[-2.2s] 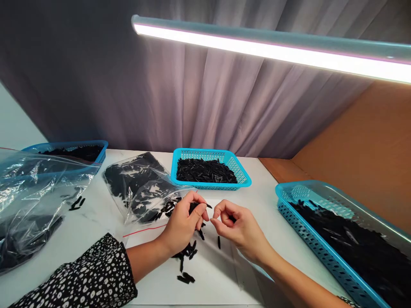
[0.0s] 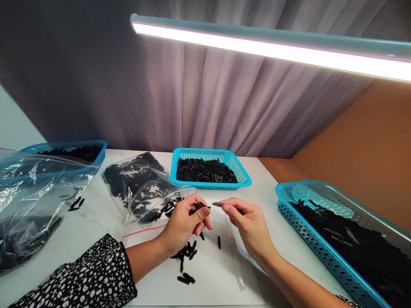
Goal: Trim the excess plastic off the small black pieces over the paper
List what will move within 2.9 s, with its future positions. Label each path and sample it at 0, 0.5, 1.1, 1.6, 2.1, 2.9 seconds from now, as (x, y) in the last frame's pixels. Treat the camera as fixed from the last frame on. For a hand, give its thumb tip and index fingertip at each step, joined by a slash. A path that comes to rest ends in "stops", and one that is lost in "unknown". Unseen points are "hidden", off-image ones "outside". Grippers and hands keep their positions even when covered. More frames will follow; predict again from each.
long white-handled trimming tool: (236, 255) (236, 255) (236, 255) (236, 255) (292, 267) (263, 257)
small black plastic piece: (202, 206) (200, 207) (201, 210) (207, 210) (209, 215) (207, 210)
left hand: (213, 206)/(206, 210) (213, 209)/(205, 213) (215, 208)/(213, 211) (211, 210)/(214, 203) (213, 212)/(210, 210) (212, 208)/(204, 208)
right hand: (220, 203)/(214, 206) (220, 205)/(215, 208) (222, 187)/(217, 191) (232, 215)/(222, 222) (248, 222)/(245, 229) (220, 222)/(222, 231)

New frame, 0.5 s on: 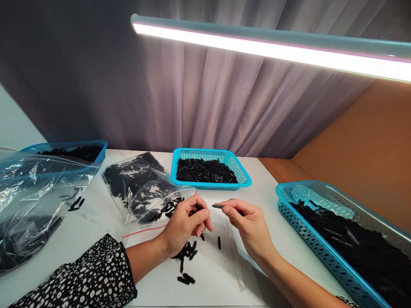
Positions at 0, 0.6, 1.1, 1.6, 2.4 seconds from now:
long white-handled trimming tool: (236, 255) (236, 255) (236, 255) (292, 268) (263, 258)
small black plastic piece: (200, 207) (201, 211) (207, 210) (209, 215) (207, 210)
left hand: (213, 209)/(205, 213) (215, 209)/(213, 212) (211, 210)/(214, 203) (213, 213)/(210, 210) (212, 208)/(204, 208)
right hand: (220, 205)/(215, 208) (222, 187)/(217, 191) (232, 215)/(222, 222) (248, 222)/(245, 229) (220, 222)/(222, 232)

